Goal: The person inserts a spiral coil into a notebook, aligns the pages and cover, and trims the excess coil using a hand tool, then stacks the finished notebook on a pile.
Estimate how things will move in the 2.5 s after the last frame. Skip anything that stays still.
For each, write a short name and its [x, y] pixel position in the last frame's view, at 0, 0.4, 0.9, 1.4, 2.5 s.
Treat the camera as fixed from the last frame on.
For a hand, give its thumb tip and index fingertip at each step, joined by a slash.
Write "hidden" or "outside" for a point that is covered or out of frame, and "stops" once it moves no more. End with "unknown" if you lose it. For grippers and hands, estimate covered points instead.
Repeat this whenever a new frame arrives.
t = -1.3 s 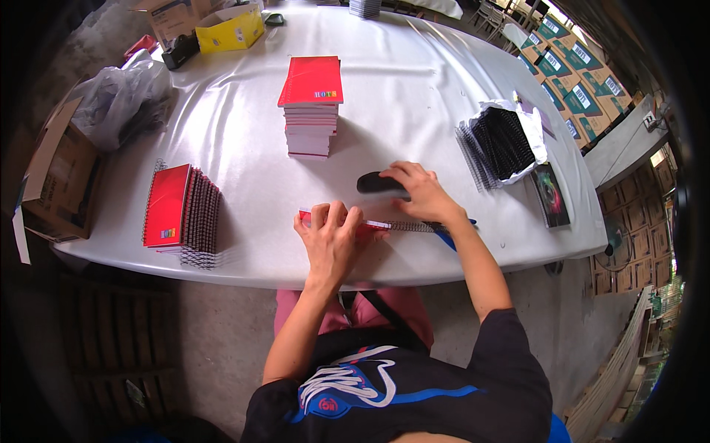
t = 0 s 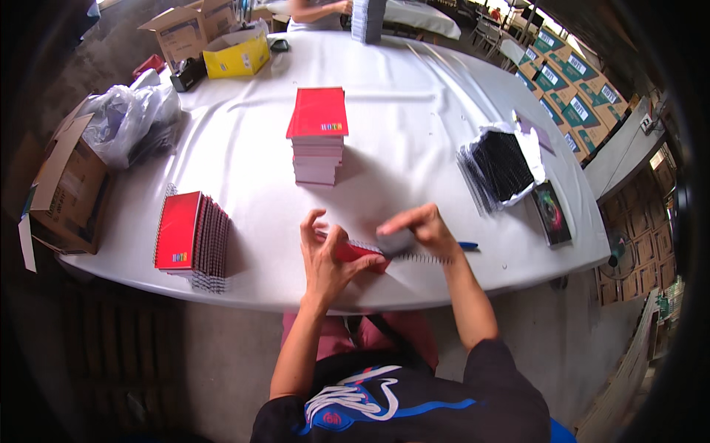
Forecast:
red notebook: [355, 255] [370, 262] [360, 265] [364, 254] [372, 230]
black oblong pad tool: [396, 240] [367, 250] [347, 253] [367, 208] [391, 215]
blue-handled pliers: [461, 246] [461, 246] [461, 246] [461, 246] [384, 261]
black spiral coil: [404, 256] [394, 259] [377, 262] [375, 243] [369, 224]
left hand: [374, 259]/[343, 240] [377, 264]/[339, 238] [376, 265]/[323, 232] [348, 241]/[330, 227] [353, 241]/[347, 227]
right hand: [397, 237]/[379, 229] [389, 243]/[373, 235] [372, 243]/[351, 233] [390, 212]/[380, 193] [376, 280]/[377, 252]

